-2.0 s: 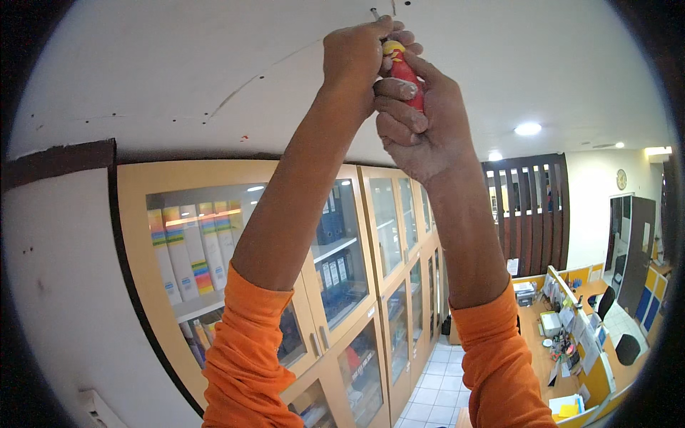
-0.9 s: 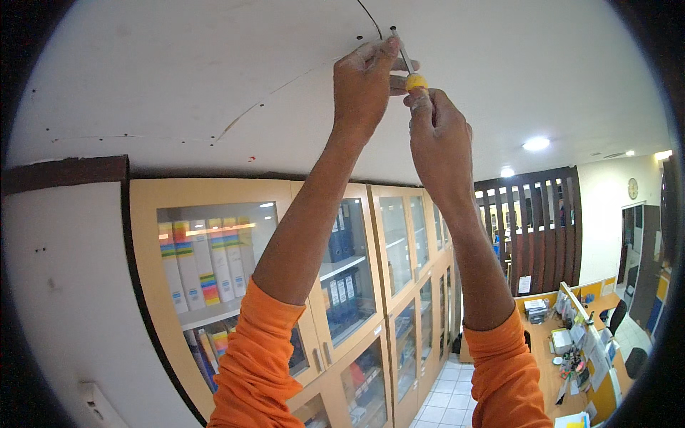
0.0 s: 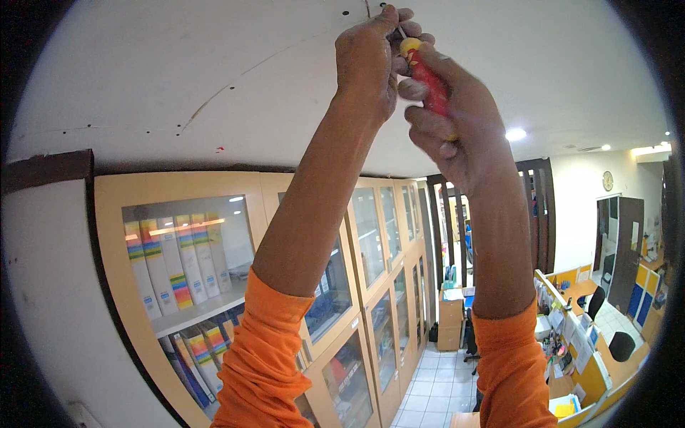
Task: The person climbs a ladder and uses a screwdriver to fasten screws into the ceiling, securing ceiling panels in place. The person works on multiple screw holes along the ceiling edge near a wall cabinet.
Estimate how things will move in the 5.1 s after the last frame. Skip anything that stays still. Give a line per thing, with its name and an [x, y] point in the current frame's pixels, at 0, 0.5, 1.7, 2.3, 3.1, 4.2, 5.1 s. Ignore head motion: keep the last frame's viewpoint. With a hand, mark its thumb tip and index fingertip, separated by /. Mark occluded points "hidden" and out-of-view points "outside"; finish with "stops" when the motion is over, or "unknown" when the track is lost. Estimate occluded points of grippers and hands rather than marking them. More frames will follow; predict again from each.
red and yellow screwdriver: [420, 67] [402, 53] [426, 68] [411, 108] [209, 165] [184, 156] [178, 164]
left hand: [389, 5]/[410, 18] [387, 11]/[410, 15] [387, 9]/[407, 22] [363, 21]/[336, 35] [203, 142]/[207, 140] [182, 142]/[196, 139] [179, 139]/[182, 145]
right hand: [421, 61]/[405, 79] [405, 65]/[404, 82] [439, 53]/[418, 72] [419, 108]/[393, 128] [208, 176]/[211, 172] [180, 166]/[189, 167] [183, 167]/[165, 172]

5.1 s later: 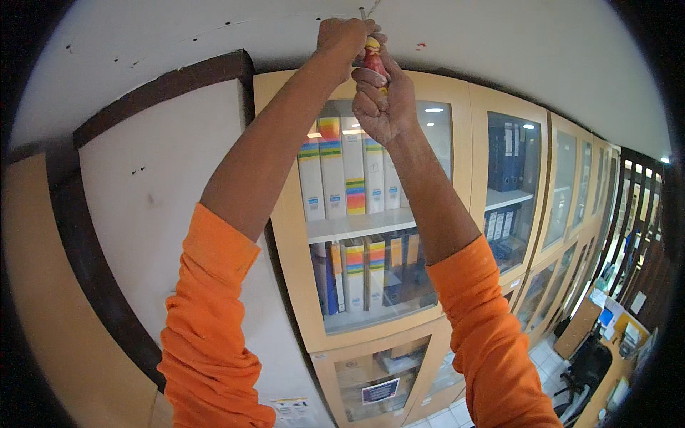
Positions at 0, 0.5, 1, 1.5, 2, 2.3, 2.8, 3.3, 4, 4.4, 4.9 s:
red and yellow screwdriver: [372, 51] [366, 52] [350, 49] [358, 47] [352, 68] [368, 69] [366, 61] [364, 61] [368, 58] [366, 62] [360, 62]
left hand: [371, 24]/[376, 32] [370, 25]/[372, 32] [364, 19]/[361, 29] [367, 17]/[362, 26] [358, 9]/[354, 16] [353, 14]/[336, 25] [366, 35]/[362, 38] [367, 42]/[362, 41] [369, 35]/[373, 40] [365, 36]/[369, 42] [362, 33]/[360, 39]
right hand: [379, 54]/[354, 58] [380, 53]/[354, 63] [359, 49]/[339, 58] [366, 42]/[351, 57] [367, 59]/[341, 81] [373, 65]/[356, 82] [363, 58]/[356, 69] [362, 59]/[356, 72] [362, 61]/[361, 68] [364, 67]/[371, 66] [373, 65]/[354, 71]

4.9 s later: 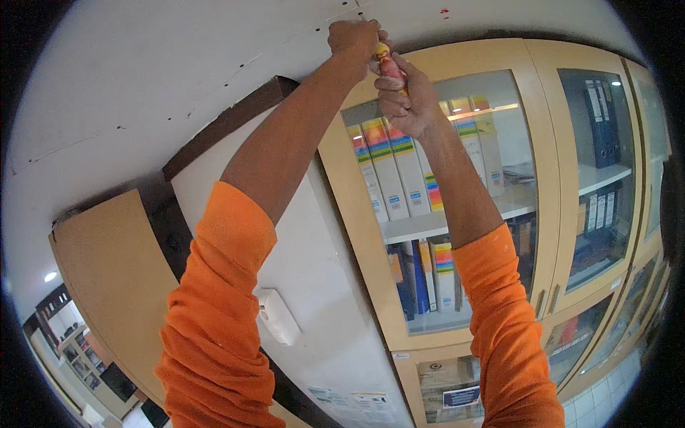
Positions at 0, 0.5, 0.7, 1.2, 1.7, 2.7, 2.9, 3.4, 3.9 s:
red and yellow screwdriver: [384, 56] [378, 50] [379, 50] [387, 50] [379, 55] [386, 56] [388, 57] [421, 98] [352, 74]
left hand: [375, 26]/[379, 31] [373, 21]/[374, 30] [373, 28]/[376, 34] [377, 24]/[377, 34] [375, 28]/[373, 35] [373, 22]/[377, 31] [373, 20]/[376, 27] [361, 23]/[338, 33] [322, 47]/[328, 49]
right hand: [394, 55]/[378, 68] [381, 56]/[370, 58] [383, 49]/[383, 61] [393, 48]/[386, 57] [384, 52]/[370, 63] [394, 45]/[385, 62] [398, 49]/[388, 70] [430, 97]/[416, 114] [351, 82]/[363, 77]

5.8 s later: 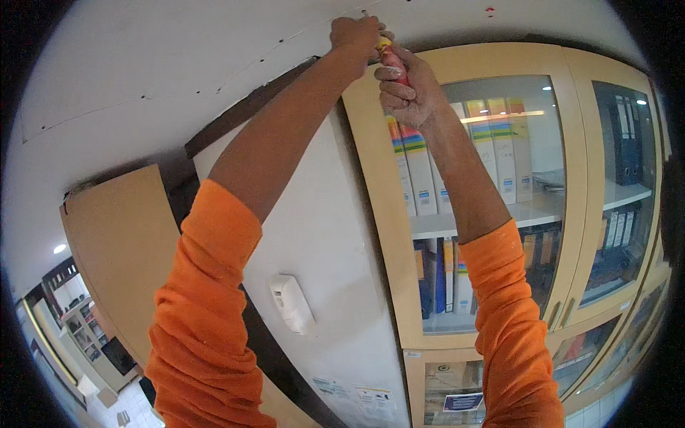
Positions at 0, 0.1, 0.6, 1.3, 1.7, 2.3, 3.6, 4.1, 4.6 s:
red and yellow screwdriver: [387, 52] [389, 54] [379, 52] [306, 76] [304, 76] [301, 75] [308, 78] [299, 72] [302, 71]
left hand: [382, 18]/[387, 26] [379, 19]/[385, 27] [372, 18]/[377, 26] [295, 47]/[303, 44] [296, 45]/[301, 43] [289, 43]/[298, 39] [307, 47]/[311, 52] [293, 43]/[300, 47] [289, 48]/[298, 46]
right hand: [401, 44]/[389, 55] [398, 46]/[388, 57] [382, 43]/[371, 59] [300, 86]/[313, 83] [296, 86]/[309, 84] [294, 89]/[308, 74] [310, 76]/[305, 80] [301, 73]/[295, 84] [298, 75]/[303, 84]

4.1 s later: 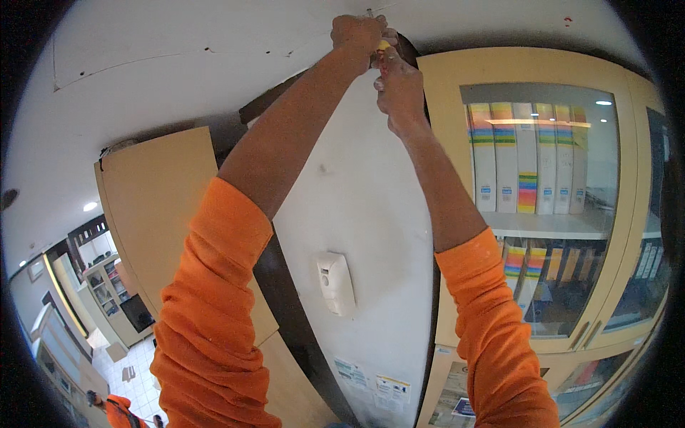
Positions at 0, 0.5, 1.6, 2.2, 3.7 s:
red and yellow screwdriver: [383, 48] [384, 49] [359, 67] [365, 68] [362, 62]
left hand: [377, 19]/[383, 24] [370, 23]/[378, 23] [355, 47]/[357, 44] [353, 44]/[355, 42] [354, 27]/[361, 33]
right hand: [388, 50]/[379, 59] [384, 51]/[386, 62] [352, 77]/[365, 75] [355, 79]/[367, 74] [361, 66]/[365, 69]

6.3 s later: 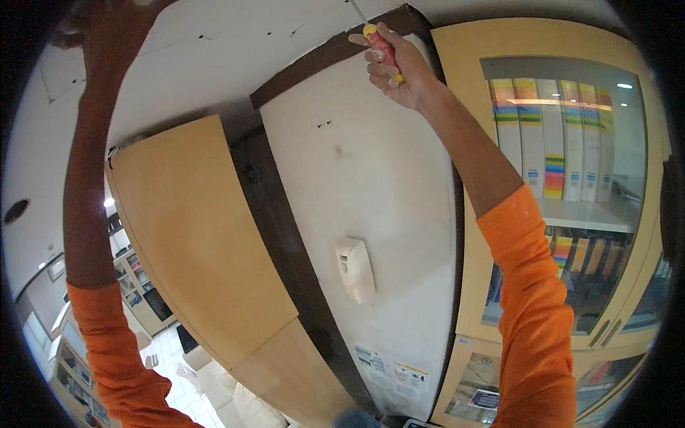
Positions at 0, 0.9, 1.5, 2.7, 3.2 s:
red and yellow screwdriver: [376, 39] outside outside outside outside
right hand: [385, 24]/[354, 38] outside outside outside outside

